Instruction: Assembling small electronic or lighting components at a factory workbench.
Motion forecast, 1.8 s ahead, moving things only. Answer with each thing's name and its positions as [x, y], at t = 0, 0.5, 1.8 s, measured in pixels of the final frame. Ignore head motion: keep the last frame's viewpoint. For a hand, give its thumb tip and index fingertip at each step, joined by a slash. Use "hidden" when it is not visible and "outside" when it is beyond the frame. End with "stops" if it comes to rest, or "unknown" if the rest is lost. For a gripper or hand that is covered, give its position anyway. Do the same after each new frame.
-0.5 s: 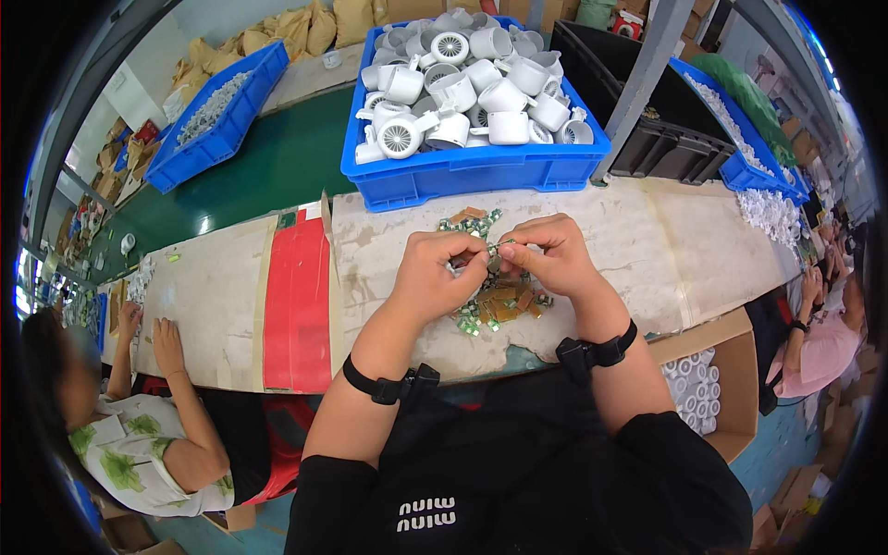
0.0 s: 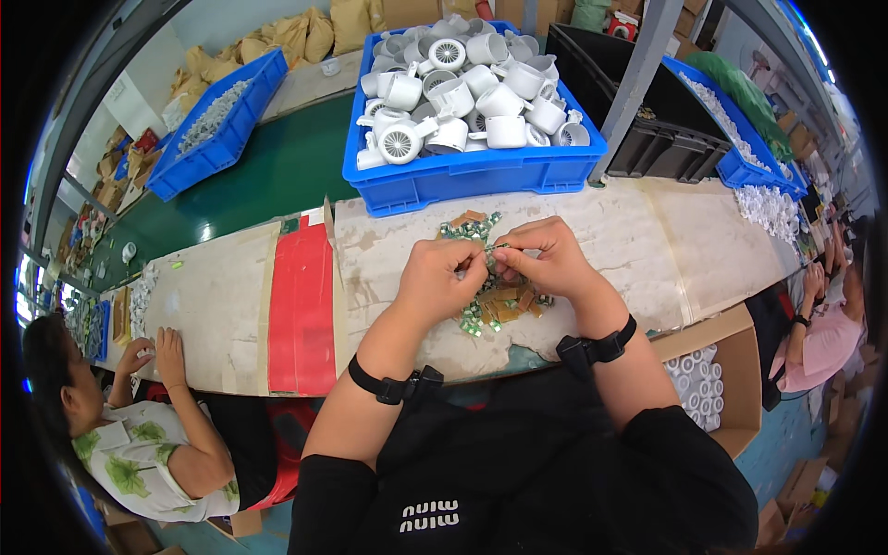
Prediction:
small green circuit board: [490, 251] [479, 235] [495, 222]
left hand: [483, 257]/[482, 262] [461, 238]/[460, 240] [420, 165]/[400, 128]
right hand: [497, 256]/[491, 256] [491, 236]/[484, 238] [499, 229]/[495, 220]

